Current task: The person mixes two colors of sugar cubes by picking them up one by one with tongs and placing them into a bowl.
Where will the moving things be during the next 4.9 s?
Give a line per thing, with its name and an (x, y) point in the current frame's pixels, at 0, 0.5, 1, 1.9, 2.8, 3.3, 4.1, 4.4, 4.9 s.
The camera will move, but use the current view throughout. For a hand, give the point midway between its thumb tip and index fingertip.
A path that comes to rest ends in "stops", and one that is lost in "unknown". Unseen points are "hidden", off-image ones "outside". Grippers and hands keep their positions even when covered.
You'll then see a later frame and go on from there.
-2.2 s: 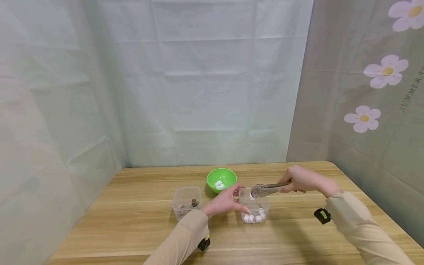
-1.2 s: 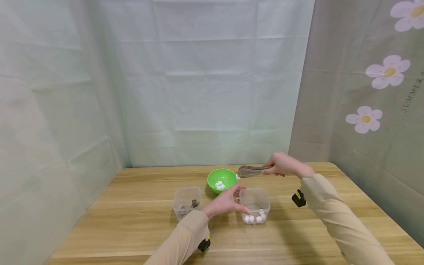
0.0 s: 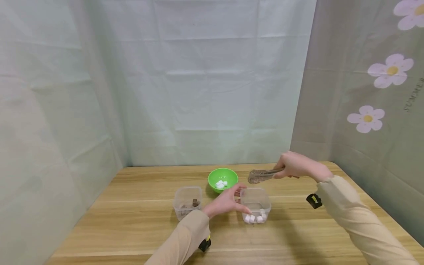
metal tongs: (266, 174) (268, 191) (265, 198) (263, 199) (264, 199) (268, 194) (265, 174) (259, 170) (247, 172)
white sugar cube: hidden hidden hidden hidden hidden (255, 203) (250, 179) (243, 175) (232, 175)
right hand: (272, 178) (273, 193) (269, 194) (265, 196) (268, 195) (276, 196) (267, 178) (257, 172) (247, 176)

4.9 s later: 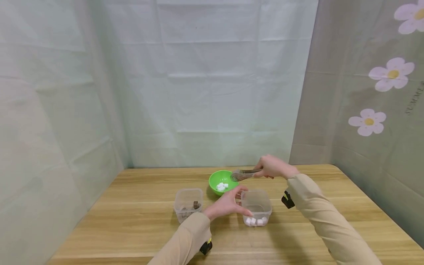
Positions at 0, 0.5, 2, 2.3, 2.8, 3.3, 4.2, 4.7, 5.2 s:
metal tongs: (248, 174) (251, 170) (267, 198) (265, 201) (264, 201) (264, 203) (275, 188) (270, 178) (255, 174)
white sugar cube: (253, 222) (253, 222) (253, 222) (253, 222) hidden hidden (261, 196) (255, 184) (239, 178)
right hand: (248, 178) (250, 176) (272, 200) (270, 203) (268, 203) (269, 205) (281, 192) (274, 182) (259, 177)

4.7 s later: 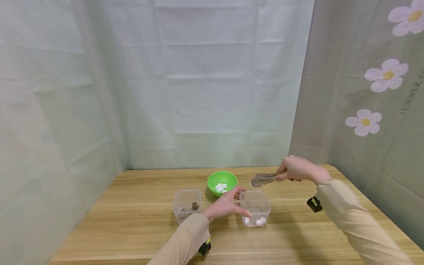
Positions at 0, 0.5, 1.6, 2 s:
metal tongs: (268, 178) (252, 174) (257, 171) (268, 181)
white sugar cube: (252, 184) (237, 179) hidden hidden
right hand: (272, 182) (256, 178) (261, 178) (269, 184)

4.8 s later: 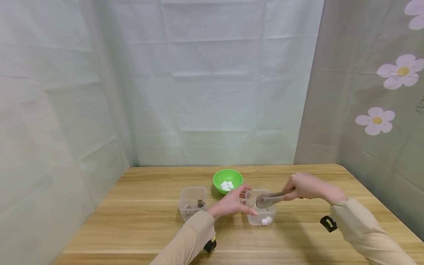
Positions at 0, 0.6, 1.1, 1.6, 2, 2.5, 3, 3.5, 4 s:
metal tongs: (273, 198) (277, 184) (274, 177) (266, 172) (257, 172) (255, 173) (271, 175) (274, 190) (272, 201)
white sugar cube: (257, 205) (258, 189) (255, 181) (248, 175) (240, 176) hidden hidden hidden hidden
right hand: (278, 201) (280, 188) (278, 182) (267, 174) (259, 177) (254, 178) (275, 181) (280, 193) (278, 202)

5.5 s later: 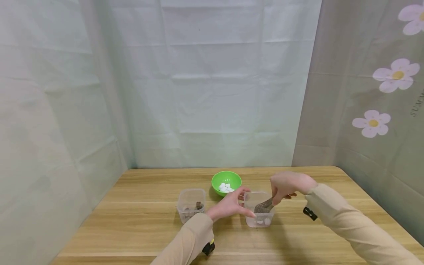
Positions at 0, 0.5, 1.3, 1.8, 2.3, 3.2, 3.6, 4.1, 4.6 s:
metal tongs: (267, 205) (265, 203) (268, 199) (276, 182) (263, 173) (253, 171) (264, 176) (273, 188) (269, 201)
white sugar cube: (260, 222) (258, 217) (254, 209) (258, 187) (246, 176) hidden hidden hidden hidden
right hand: (272, 205) (270, 204) (275, 201) (280, 186) (267, 178) (254, 176) (270, 179) (278, 191) (275, 201)

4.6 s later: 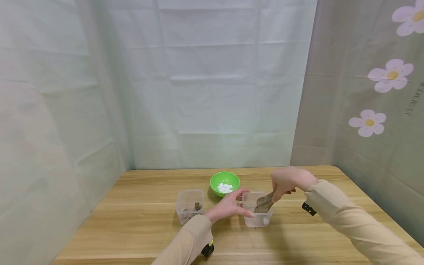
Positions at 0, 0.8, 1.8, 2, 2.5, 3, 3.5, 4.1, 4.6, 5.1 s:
metal tongs: (267, 201) (266, 205) (265, 203) (265, 202) (272, 189) (271, 182) (261, 173) (249, 173) (248, 171) (256, 173)
white sugar cube: (266, 222) hidden hidden (253, 211) (257, 198) (255, 189) (246, 179) (235, 179) hidden hidden
right hand: (273, 201) (268, 201) (271, 202) (272, 201) (276, 193) (275, 186) (263, 176) (250, 177) (249, 176) (258, 181)

